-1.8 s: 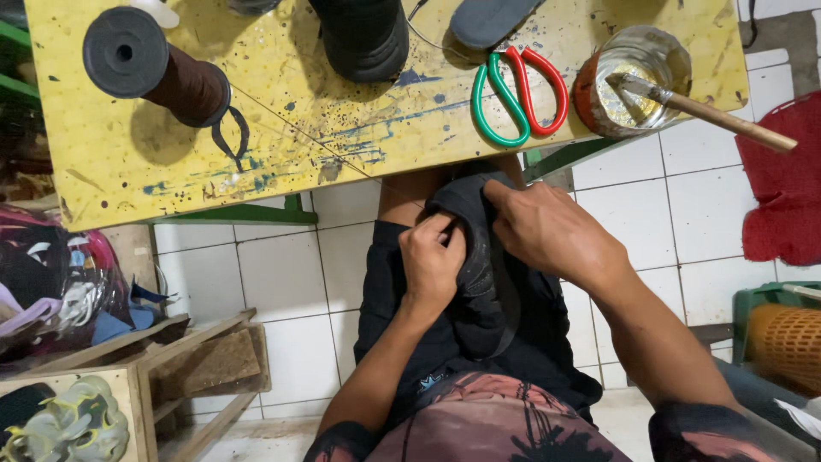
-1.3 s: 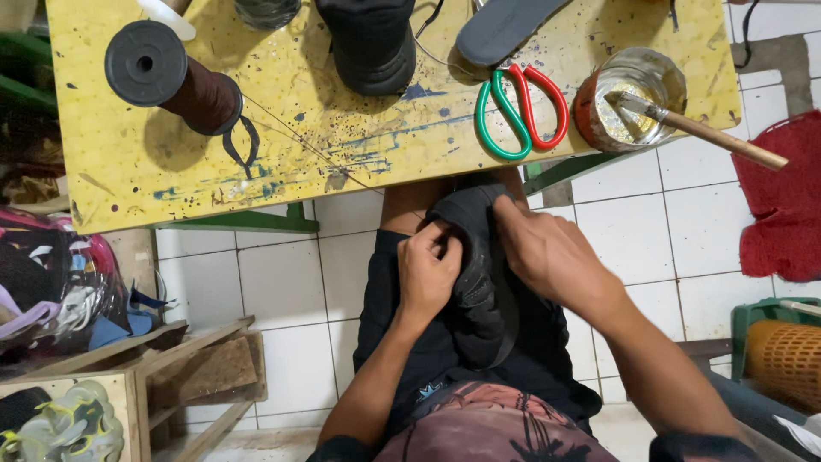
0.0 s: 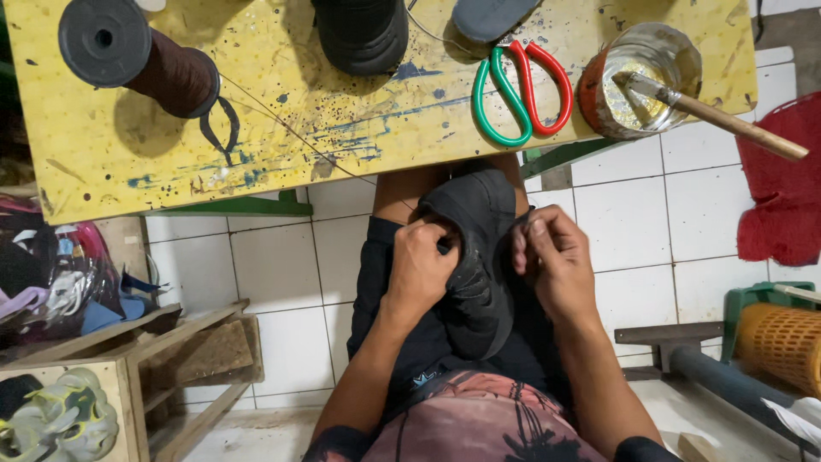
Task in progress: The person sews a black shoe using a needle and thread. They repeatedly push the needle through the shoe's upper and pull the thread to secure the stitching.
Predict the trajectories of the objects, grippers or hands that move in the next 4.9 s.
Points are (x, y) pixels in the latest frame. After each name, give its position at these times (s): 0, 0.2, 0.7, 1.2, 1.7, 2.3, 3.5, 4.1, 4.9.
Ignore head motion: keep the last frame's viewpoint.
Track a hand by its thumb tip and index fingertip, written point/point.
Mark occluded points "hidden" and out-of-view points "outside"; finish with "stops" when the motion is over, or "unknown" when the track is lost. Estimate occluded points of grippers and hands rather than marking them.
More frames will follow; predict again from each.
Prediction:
black shoe: (477, 261) (479, 261) (465, 257) (464, 257) (463, 257) (457, 254) (464, 254) stops
sewing awl needle: hidden hidden hidden (567, 264) hidden hidden hidden (490, 222) (491, 217)
brown thread: (327, 158) (325, 157) (320, 154) (318, 162) (315, 165) (312, 160) (314, 170) stops
left hand: (456, 239)/(456, 242) (464, 237)/(460, 243) (445, 257)/(448, 256) (436, 249)/(427, 261) (436, 248)/(436, 259) (357, 252)/(384, 242) (437, 240)/(441, 248) (457, 220)/(462, 233) (455, 222)/(459, 231)
right hand: (534, 218)/(524, 233) (538, 234)/(532, 244) (498, 214)/(494, 208) (576, 275)/(587, 288) (493, 270)/(537, 202) (470, 255)/(503, 281) (484, 259)/(496, 235) (496, 231)/(491, 218) (498, 225)/(487, 217)

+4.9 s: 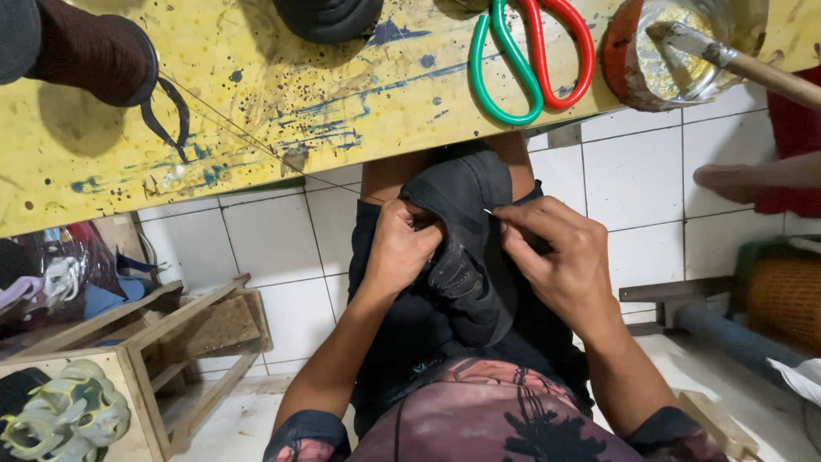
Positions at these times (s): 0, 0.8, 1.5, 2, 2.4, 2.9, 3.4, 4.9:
black shoe: (467, 246) (460, 257) (468, 263) (473, 262) (474, 261) (481, 262) (477, 255) (467, 261)
sewing awl needle: (493, 213) hidden hidden hidden hidden (585, 207) (534, 207) hidden
left hand: (452, 212)/(457, 223) (443, 216)/(459, 211) (433, 218)/(442, 214) (443, 225)/(453, 224) (458, 226)/(469, 220) (461, 229)/(462, 230) (455, 224)/(449, 233) (437, 236)/(417, 262)
right hand: (501, 222)/(488, 214) (475, 221)/(485, 222) (505, 218)/(498, 216) (508, 213)/(505, 209) (506, 208)/(507, 221) (578, 193)/(577, 188) (539, 208)/(521, 221) (596, 300)/(607, 313)

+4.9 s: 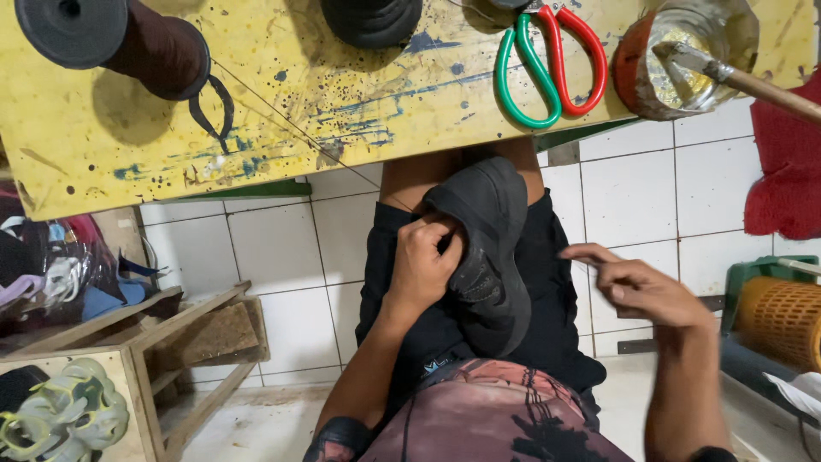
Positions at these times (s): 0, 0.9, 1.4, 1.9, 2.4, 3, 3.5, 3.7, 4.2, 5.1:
left hand: (459, 230)/(439, 255) (440, 226)/(443, 253) (451, 227)/(459, 222) (460, 228)/(465, 236) (451, 230)/(452, 248) (477, 220)/(483, 232) (479, 216)/(487, 226) (476, 215)/(486, 225) (478, 221)/(485, 220) (455, 235)/(456, 238)
right hand: (609, 294)/(618, 308) (477, 258)/(522, 229) (482, 251)/(497, 243) (484, 248)/(512, 240) (485, 249)/(512, 242) (522, 235)/(519, 223) (522, 222)/(516, 216) (524, 219)/(517, 213) (517, 212)/(516, 207) (528, 223)/(527, 221)

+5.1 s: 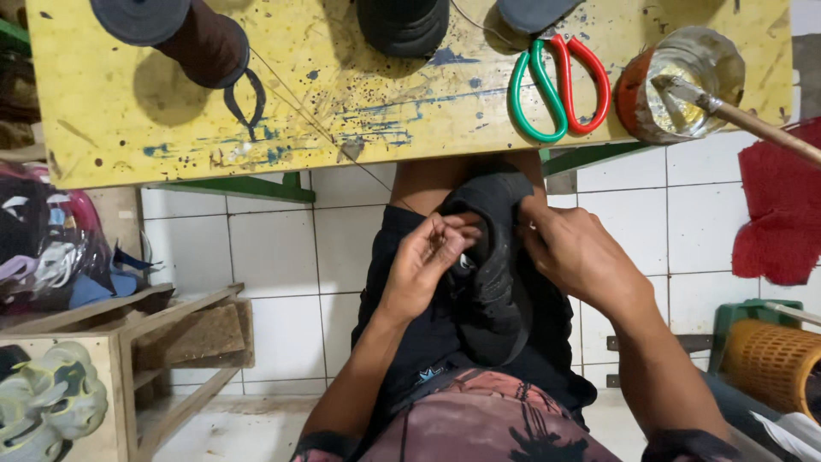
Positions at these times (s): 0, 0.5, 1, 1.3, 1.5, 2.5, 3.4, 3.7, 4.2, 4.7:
sewing awl needle: hidden hidden hidden (591, 231) (560, 228) hidden hidden hidden hidden hidden
left hand: (462, 236)/(463, 241) (481, 224)/(485, 225) (482, 230)/(490, 228) (493, 239)/(490, 232) (484, 235)/(480, 237) (475, 233)/(468, 248) (472, 232)/(444, 251) (454, 232)/(447, 259) (459, 219)/(460, 249) (479, 234)/(482, 239)
right hand: (531, 233)/(530, 231) (520, 225)/(521, 226) (522, 226)/(526, 230) (577, 226)/(582, 222) (576, 232)/(567, 239) (529, 222)/(522, 218) (598, 268)/(592, 242) (482, 267)/(524, 262) (492, 270)/(520, 276) (492, 258)/(521, 243)

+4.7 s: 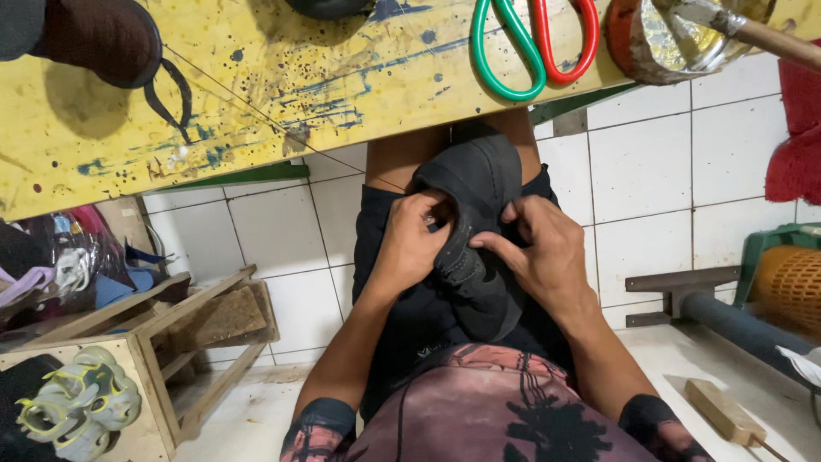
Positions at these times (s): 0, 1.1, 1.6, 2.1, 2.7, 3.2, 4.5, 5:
sewing awl needle: hidden hidden (587, 201) (502, 213) (501, 209) (500, 204) hidden hidden
left hand: (458, 212)/(463, 216) (442, 217)/(445, 231) (453, 198)/(458, 216) (457, 208)/(459, 223) (452, 212)/(458, 223) (458, 210)/(463, 217) (435, 208)/(445, 209) (457, 212)/(462, 215)
right hand: (475, 237)/(506, 217) (464, 232)/(496, 233) (580, 209)/(580, 169) (504, 218)/(498, 211) (510, 214)/(503, 208) (508, 212)/(500, 206) (512, 214)/(512, 212) (506, 210)/(512, 209)

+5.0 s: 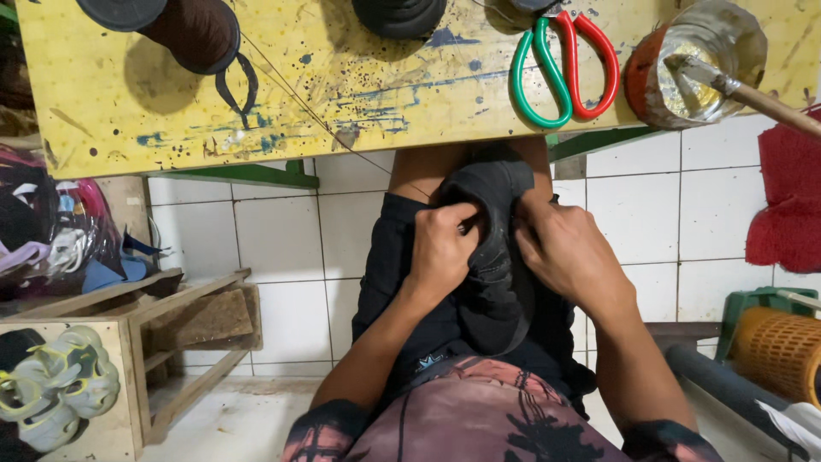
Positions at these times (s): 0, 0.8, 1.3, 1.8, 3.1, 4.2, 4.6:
sewing awl needle: hidden (592, 239) (550, 223) (569, 241) hidden hidden hidden
left hand: (477, 223)/(482, 226) (491, 232)/(493, 223) (491, 226)/(478, 229) (481, 226)/(477, 225) (475, 265)/(446, 250) (488, 227)/(481, 226) (482, 221)/(480, 234)
right hand: (523, 226)/(528, 226) (576, 227)/(590, 226) (551, 216)/(543, 223) (555, 255)/(566, 192) (669, 317)/(663, 288) (491, 254)/(522, 209) (488, 257)/(509, 244)

